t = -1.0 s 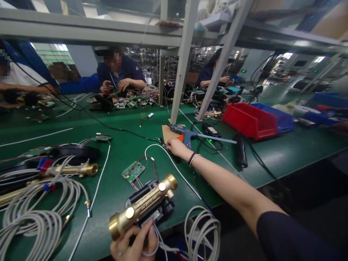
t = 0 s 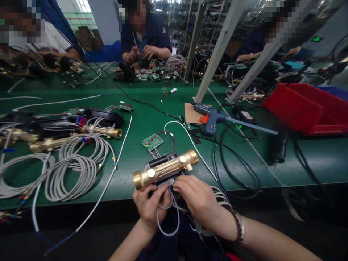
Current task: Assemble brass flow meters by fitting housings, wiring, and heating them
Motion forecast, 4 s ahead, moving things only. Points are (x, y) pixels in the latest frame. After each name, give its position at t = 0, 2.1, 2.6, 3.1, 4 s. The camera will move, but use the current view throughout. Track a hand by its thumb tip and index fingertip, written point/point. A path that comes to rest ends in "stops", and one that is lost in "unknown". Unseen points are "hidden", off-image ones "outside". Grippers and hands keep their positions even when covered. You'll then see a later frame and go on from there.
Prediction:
black electric screwdriver: (279, 144) (307, 142) (306, 182) (220, 168) hidden
right hand: (178, 189)/(173, 190) (307, 121)/(295, 127) (306, 184)/(324, 151) (190, 170)/(200, 149) unknown

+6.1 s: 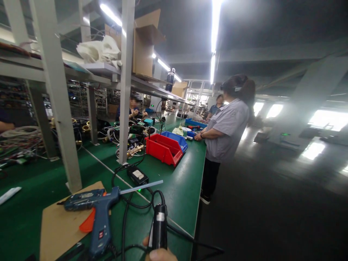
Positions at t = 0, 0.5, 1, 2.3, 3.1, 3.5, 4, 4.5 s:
black electric screwdriver: hidden (158, 239) outside hidden hidden hidden hidden hidden

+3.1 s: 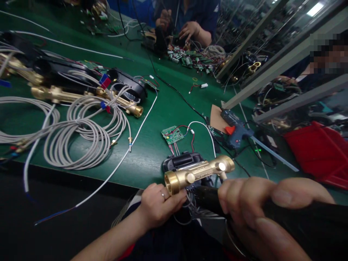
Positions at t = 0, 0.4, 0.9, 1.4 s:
black electric screwdriver: (272, 214) (280, 219) (277, 218) (259, 214)
right hand: (262, 219)/(285, 205) (296, 255)/(340, 221) (286, 241)/(295, 223) (254, 226)/(273, 200)

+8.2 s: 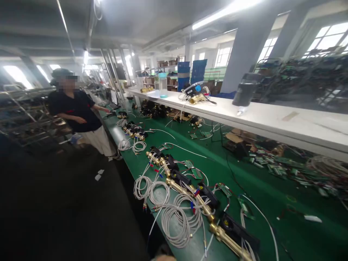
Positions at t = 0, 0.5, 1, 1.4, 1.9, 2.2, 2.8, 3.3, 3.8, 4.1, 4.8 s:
blue hot glue gun: hidden hidden (180, 159) (173, 154) (168, 151) (168, 152) (169, 154) (171, 152) (172, 154) (171, 153) (189, 171)

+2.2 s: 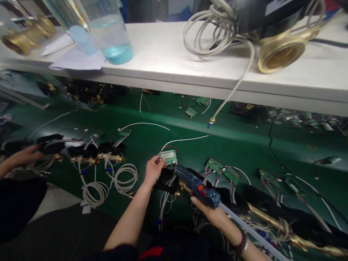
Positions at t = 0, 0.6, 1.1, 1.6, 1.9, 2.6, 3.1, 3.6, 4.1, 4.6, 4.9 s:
blue hot glue gun: (198, 187) (201, 188) (205, 187) (204, 185) (203, 184) (270, 219) (289, 224) (292, 225) (289, 227) (271, 218) (266, 218)
green wired circuit board: (169, 157) (169, 157) (168, 156) (168, 156) (167, 156) (170, 149) stops
green wired circuit board: (214, 165) (214, 165) (214, 165) (214, 165) (214, 165) (214, 165) (215, 161) (210, 162) (208, 159) (223, 176) (217, 169)
left hand: (166, 159)/(165, 159) (166, 158)/(166, 159) (165, 157)/(164, 159) (165, 158)/(164, 159) (165, 157)/(164, 158) (201, 151)/(198, 151) (215, 166)/(216, 156) (212, 168)/(214, 165) (209, 166)/(200, 151) (235, 195)/(226, 167) (222, 170)/(214, 167)
right hand: (193, 197)/(192, 194) (194, 197)/(193, 194) (198, 197)/(196, 193) (197, 195)/(195, 189) (197, 195)/(196, 191) (259, 225)/(245, 216) (284, 230)/(262, 221) (286, 232)/(264, 221) (282, 234)/(259, 220) (265, 227)/(247, 217) (261, 231)/(243, 218)

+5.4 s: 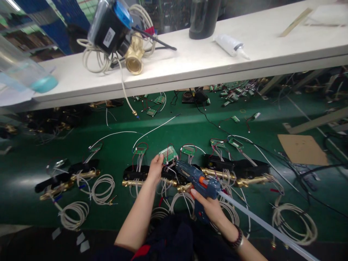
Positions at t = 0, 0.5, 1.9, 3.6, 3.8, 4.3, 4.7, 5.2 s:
blue hot glue gun: (199, 180) (199, 180) (201, 178) (238, 194) (240, 191) (231, 178) (222, 174) (218, 172)
green wired circuit board: (169, 154) (169, 154) (168, 154) (162, 144) stops
green wired circuit board: (188, 151) (188, 151) (188, 151) (188, 151) (188, 151) (192, 145) stops
left hand: (164, 153)/(166, 155) (164, 155)/(165, 157) (163, 155)/(165, 156) (158, 136)/(155, 136) (168, 134)/(165, 132) (189, 141)/(188, 144) stops
right hand: (193, 190)/(190, 188) (192, 189)/(190, 188) (193, 186)/(192, 187) (226, 199)/(222, 195) (227, 196)/(223, 193) (222, 184)/(217, 183) (213, 178)/(210, 180) (211, 177)/(208, 179)

